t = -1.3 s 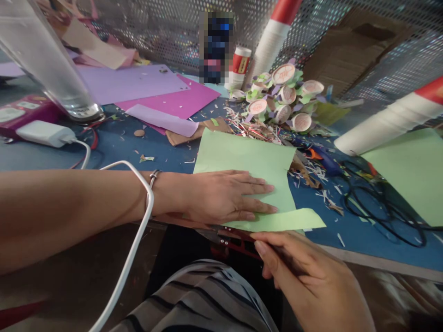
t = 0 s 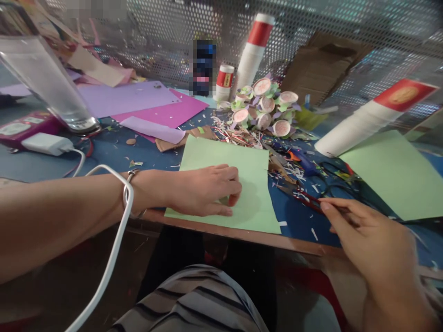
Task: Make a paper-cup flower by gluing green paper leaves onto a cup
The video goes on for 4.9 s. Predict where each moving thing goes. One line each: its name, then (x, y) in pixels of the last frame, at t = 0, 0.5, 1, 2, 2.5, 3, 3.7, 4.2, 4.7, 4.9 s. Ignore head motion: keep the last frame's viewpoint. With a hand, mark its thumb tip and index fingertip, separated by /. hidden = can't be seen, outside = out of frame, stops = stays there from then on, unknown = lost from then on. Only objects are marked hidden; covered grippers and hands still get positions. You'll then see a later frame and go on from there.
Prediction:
light green paper sheet: (226, 180) (226, 180) (223, 171) (175, 127) stops
light green paper strip: (227, 202) (243, 216) (253, 211) (244, 136) (235, 134) (263, 140) (262, 149) (262, 157) (259, 160) (259, 165)
red-handled scissors: (308, 199) (287, 186) stops
left hand: (232, 215)/(230, 207) (228, 211)/(234, 206) (235, 201)/(249, 201) (260, 132)/(235, 135) (243, 128)/(239, 132) (250, 156)/(260, 157) (258, 164)/(254, 169) (257, 174)/(257, 175) (258, 181)/(256, 178) (259, 187)/(256, 183)
right hand: (324, 205)/(319, 203) (308, 178)/(305, 180) (260, 142)/(267, 144) (249, 117)/(249, 117) (257, 161)/(244, 159) (267, 145)/(267, 145) (265, 146)/(275, 129) (270, 141)/(271, 144) (269, 141)/(266, 145) (267, 144)/(266, 149)

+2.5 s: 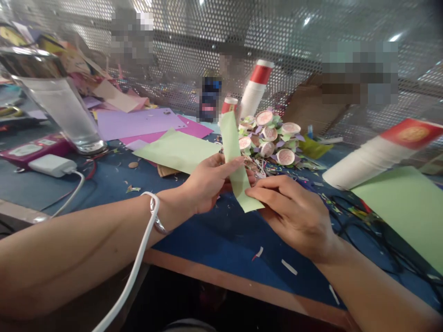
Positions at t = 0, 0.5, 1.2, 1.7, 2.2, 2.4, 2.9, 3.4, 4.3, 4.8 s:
light green paper strip: (237, 166) (266, 174) (266, 183) (266, 192) (263, 195) (262, 201) (261, 209) (261, 208) (262, 212) (256, 184)
left hand: (245, 160)/(241, 163) (253, 190)/(264, 192) (261, 200)/(257, 204) (261, 210)/(261, 211) (262, 219)/(259, 214) (263, 227)/(259, 221) (277, 251)/(262, 231) (270, 248)/(266, 243) (276, 203)/(253, 212) (255, 175)/(245, 182)
right hand: (261, 197)/(245, 195) (271, 180)/(271, 180) (268, 183)/(279, 162) (274, 177)/(275, 178) (273, 177)/(270, 178) (271, 180)/(270, 183) (264, 186)/(265, 189) (265, 185)/(266, 189) (266, 184)/(266, 188) (268, 188)/(258, 178)

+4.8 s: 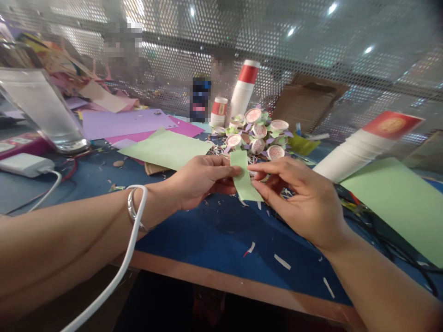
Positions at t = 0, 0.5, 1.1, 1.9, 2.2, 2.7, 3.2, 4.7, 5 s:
light green paper strip: (244, 177) (246, 169) (249, 168) (245, 181) (245, 183) (245, 182) (249, 183) (243, 192) (243, 190)
left hand: (243, 169)/(233, 175) (241, 172)/(240, 177) (251, 178)/(243, 185) (248, 180)/(243, 190) (255, 182)/(245, 191) (254, 197)/(243, 204) (256, 198)/(243, 207) (250, 182)/(247, 182) (247, 181)/(244, 186)
right hand: (256, 181)/(245, 170) (253, 180)/(252, 185) (251, 178)/(255, 187) (253, 174)/(251, 178) (253, 175)/(251, 181) (253, 176)/(253, 180) (257, 173)/(258, 180) (250, 181)/(253, 185) (251, 178)/(252, 181)

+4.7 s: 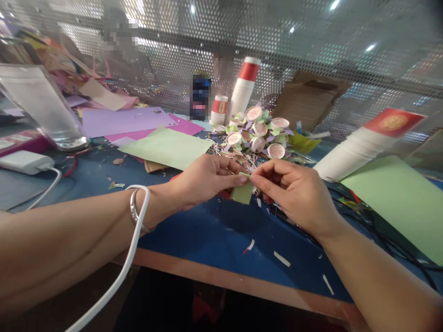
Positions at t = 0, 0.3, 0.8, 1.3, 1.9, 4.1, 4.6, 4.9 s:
light green paper strip: (243, 189) (243, 188) (241, 171) (247, 172) (250, 172) (249, 175) (248, 176) (248, 179)
left hand: (250, 179)/(247, 179) (247, 179)/(245, 184) (241, 166)/(238, 169) (248, 171)/(248, 175) (255, 178)/(246, 182) (248, 174)/(239, 173) (249, 178)/(241, 176) (250, 180)/(243, 178)
right hand: (250, 178)/(253, 182) (251, 176)/(252, 178) (256, 181)/(246, 179) (254, 176)/(253, 180) (253, 176)/(256, 181) (265, 212)/(257, 199) (261, 185)/(256, 186) (258, 186)/(255, 187)

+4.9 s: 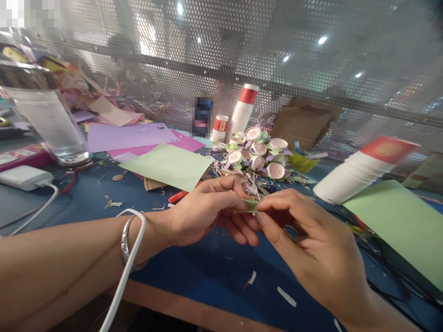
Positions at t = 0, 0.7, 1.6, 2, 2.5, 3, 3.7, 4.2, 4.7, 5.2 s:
light green paper strip: (249, 206) (247, 207) (252, 201) (245, 197) (253, 197) (254, 199) (250, 197) (241, 197) (250, 188) (258, 183)
left hand: (251, 207)/(244, 205) (273, 216)/(247, 214) (263, 193)/(252, 211) (259, 200)/(248, 209) (265, 200)/(251, 207) (259, 195)/(245, 206) (254, 195)/(239, 212) (162, 108)/(166, 118) (187, 84)/(187, 81) (258, 146)/(253, 154)
right hand: (259, 214)/(257, 215) (257, 212)/(260, 218) (258, 201)/(259, 213) (252, 201)/(252, 213) (258, 201)/(256, 210) (255, 201)/(254, 216) (251, 199)/(251, 211) (248, 197)/(248, 209) (255, 191)/(255, 203) (266, 187)/(264, 198)

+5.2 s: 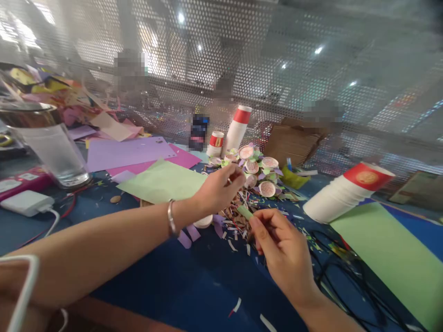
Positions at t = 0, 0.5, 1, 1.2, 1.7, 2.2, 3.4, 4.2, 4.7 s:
light green paper strip: (245, 212) (232, 216) (224, 214) (227, 216) (229, 218) (227, 206) (234, 213) (232, 221) (228, 228)
red-handled scissors: hidden hidden (290, 285) (295, 282) (276, 261) (255, 227) (258, 235) (248, 238) (245, 245)
left hand: (247, 175)/(242, 182) (238, 215)/(230, 219) (235, 219)/(226, 215) (235, 221)/(228, 209) (235, 219)/(226, 214) (226, 209)/(225, 202) (237, 212)/(236, 211) (231, 218)/(227, 216) (230, 223)/(225, 219)
right hand: (251, 219)/(250, 226) (238, 220)/(239, 226) (279, 245)/(282, 251) (289, 282)/(294, 290) (272, 257)/(274, 264) (253, 223)/(249, 218) (256, 227)/(253, 238) (242, 240)/(240, 244) (237, 250)/(237, 244)

